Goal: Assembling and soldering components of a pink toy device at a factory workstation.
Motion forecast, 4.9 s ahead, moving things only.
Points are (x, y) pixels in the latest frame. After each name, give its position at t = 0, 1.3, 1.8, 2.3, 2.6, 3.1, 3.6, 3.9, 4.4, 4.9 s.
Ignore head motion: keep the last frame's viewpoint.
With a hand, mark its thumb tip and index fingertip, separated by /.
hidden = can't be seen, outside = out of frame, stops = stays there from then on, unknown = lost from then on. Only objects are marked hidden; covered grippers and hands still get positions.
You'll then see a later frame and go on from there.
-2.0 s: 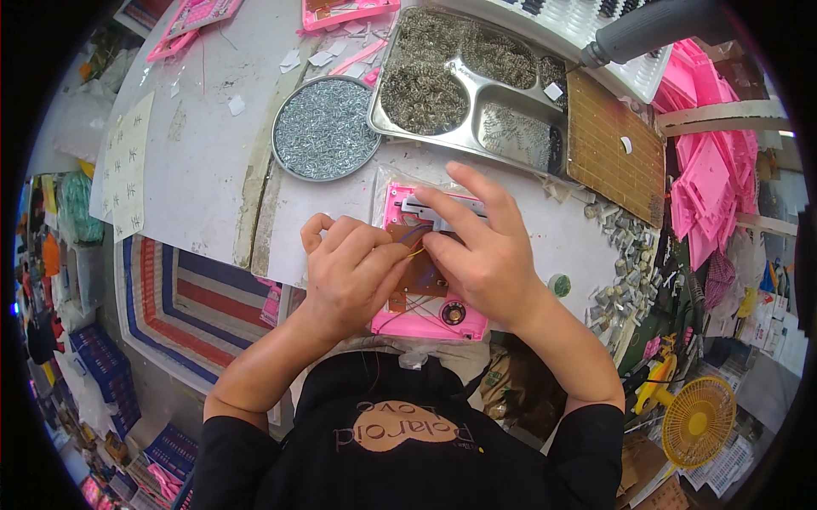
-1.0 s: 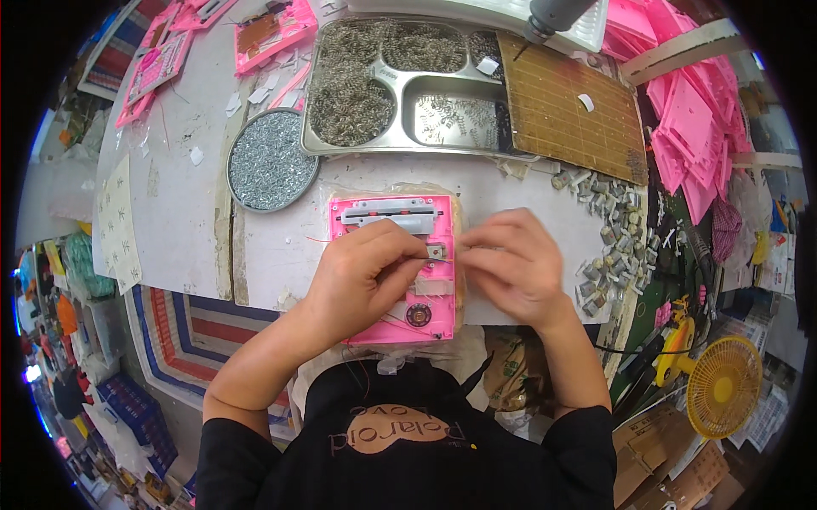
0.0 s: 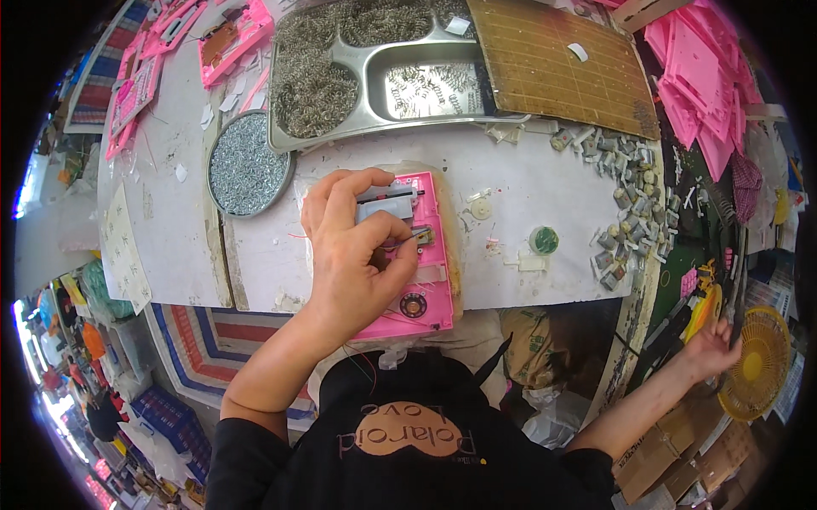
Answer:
black soldering iron: hidden (515, 297) (504, 303) (517, 300) (523, 303) (528, 303) (491, 260) (462, 207) (539, 287) (520, 306)
right hand: (738, 337)/(730, 336) (497, 307)/(521, 285) (487, 308)/(509, 291) (498, 306)/(523, 289) (505, 307)/(529, 290) (510, 309)/(537, 291) (460, 285)/(481, 231) (427, 242)/(442, 178) (516, 292)/(546, 267) (495, 311)/(524, 291)

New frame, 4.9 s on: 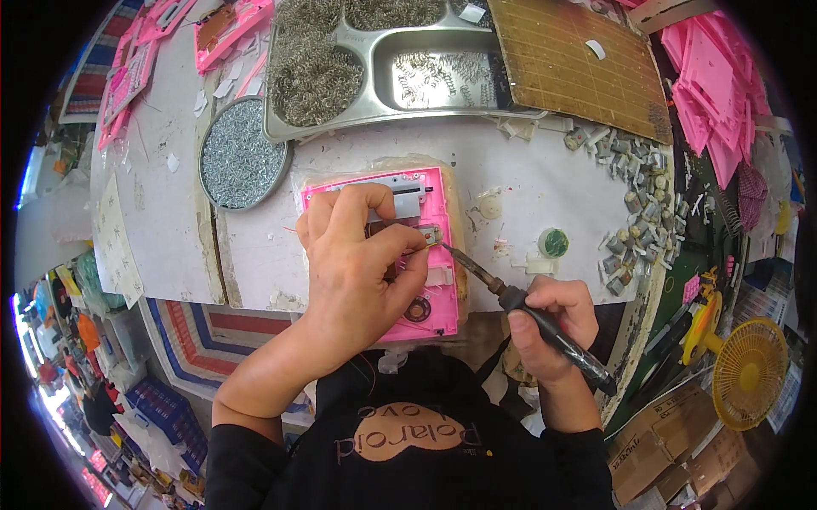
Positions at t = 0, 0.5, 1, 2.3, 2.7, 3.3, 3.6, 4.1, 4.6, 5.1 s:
black soldering iron: (529, 312) (524, 311) (524, 322) (547, 324) (543, 321) (521, 313) (513, 311) (517, 314) (530, 314) (541, 321)
right hand: (503, 317)/(533, 297) (498, 318)/(528, 297) (499, 321)/(529, 313) (519, 327)/(558, 318) (514, 324)/(555, 314) (492, 311)/(525, 301) (485, 307)/(516, 296) (488, 311)/(520, 304) (502, 313)/(539, 304) (513, 321)/(551, 313)

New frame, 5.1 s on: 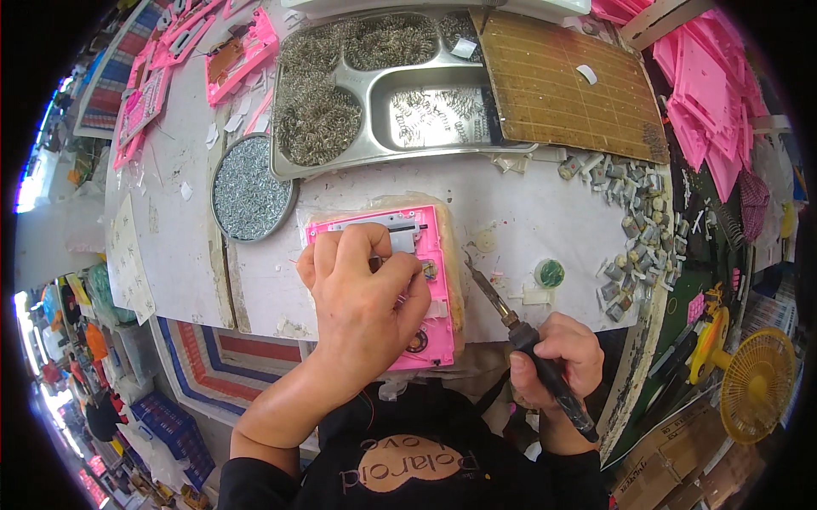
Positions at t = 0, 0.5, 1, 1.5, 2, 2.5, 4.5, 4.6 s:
black soldering iron: (532, 351) (533, 351) (515, 346) (514, 345) (520, 344) (518, 344) (484, 309) (449, 263)
thin red wire: hidden hidden hidden hidden hidden (336, 264) (344, 264) (352, 257)
left hand: (413, 279)/(410, 275) (414, 279)/(412, 268) (412, 280)/(413, 268) (414, 278)/(412, 266) (388, 287)/(376, 246) (328, 280)/(323, 268) (359, 271)/(347, 262) (360, 257)/(352, 250)
right hand: (506, 351)/(541, 343) (505, 352)/(543, 344) (488, 346)/(520, 337) (486, 343)/(517, 334) (493, 342)/(527, 333) (489, 347)/(527, 336) (455, 335)/(492, 310) (420, 301)/(436, 247)

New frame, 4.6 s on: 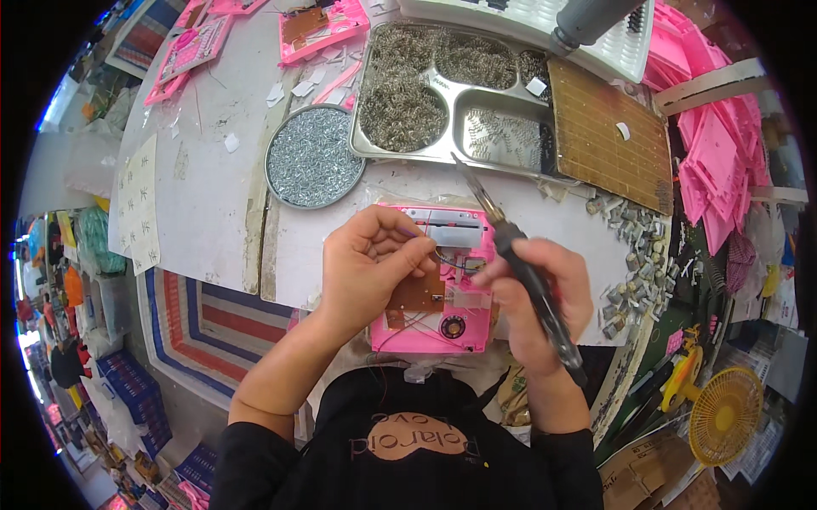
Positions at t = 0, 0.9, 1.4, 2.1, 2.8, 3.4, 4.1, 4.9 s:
black soldering iron: (522, 260) (505, 207) (485, 212) (561, 265) (515, 327) (507, 324) (506, 323) (516, 325)
thin red wire: (419, 242) (439, 239) (434, 242) (434, 247) (434, 252) stops
left hand: (426, 243)/(419, 236) (431, 248)/(429, 238) (428, 248)/(428, 245) (434, 263)/(430, 261) (427, 259)/(423, 260) stops
right hand: (489, 288)/(517, 245) (467, 247)/(488, 197) (451, 244)/(468, 191) (534, 281)/(564, 249) (498, 328)/(513, 310) (493, 327)/(502, 309) (490, 325)/(499, 310) (503, 329)/(513, 313)

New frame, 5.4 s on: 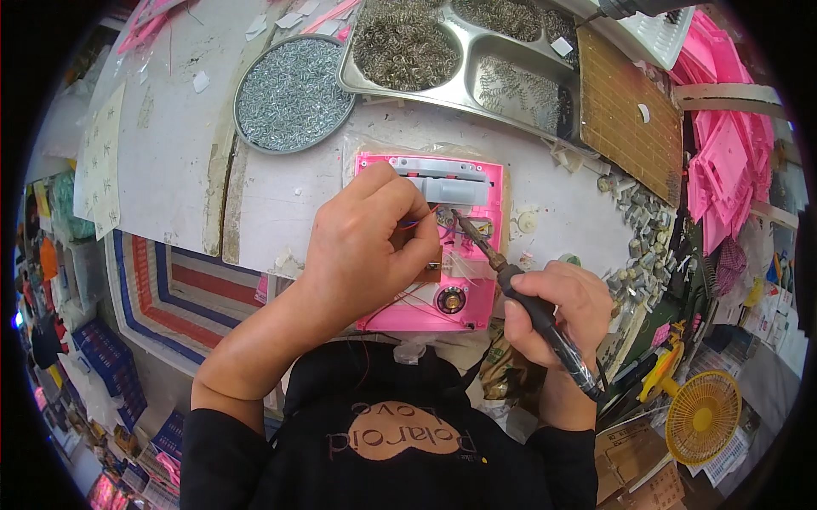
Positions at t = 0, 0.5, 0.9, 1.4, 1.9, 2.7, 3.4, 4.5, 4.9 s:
black soldering iron: (527, 300) (516, 295) (517, 295) (518, 294) (526, 288) (527, 299) (520, 294) (551, 311) (562, 317)
right hand: (510, 300)/(524, 277) (499, 292)/(509, 273) (499, 292)/(508, 273) (500, 289)/(510, 269) (504, 294)/(521, 263) (508, 299)/(526, 275) (500, 290)/(513, 267) (534, 315)/(557, 293) (545, 319)/(573, 298)

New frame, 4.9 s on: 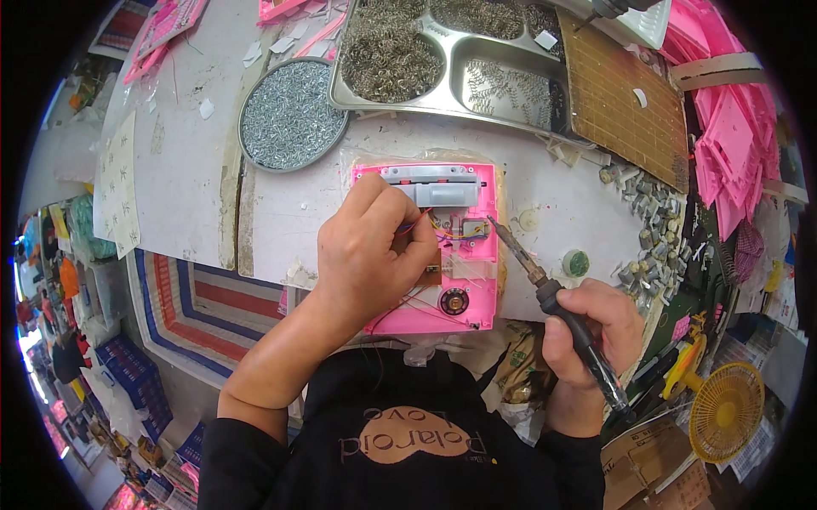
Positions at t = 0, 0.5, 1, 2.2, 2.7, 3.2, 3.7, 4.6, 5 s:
black soldering iron: (560, 312) (560, 311) (586, 299) (510, 256) (573, 340) (549, 329) (543, 340) (554, 334) (551, 332)
thin red wire: (419, 217) (418, 217) (401, 224) stops
left hand: (420, 219)/(410, 222) (415, 220)/(410, 223) (445, 278)/(456, 275) (450, 268)/(446, 257) (438, 289)/(446, 279) (437, 290)/(442, 280) (437, 288)/(441, 281) (438, 296)/(441, 285) (439, 297)/(443, 286)
right hand: (544, 315)/(570, 292) (545, 312)/(566, 290) (572, 317)/(601, 287) (476, 265)/(504, 227) (566, 348)/(581, 327) (532, 335)/(544, 314) (526, 346)/(536, 329) (537, 334)/(548, 323) (532, 332)/(543, 320)

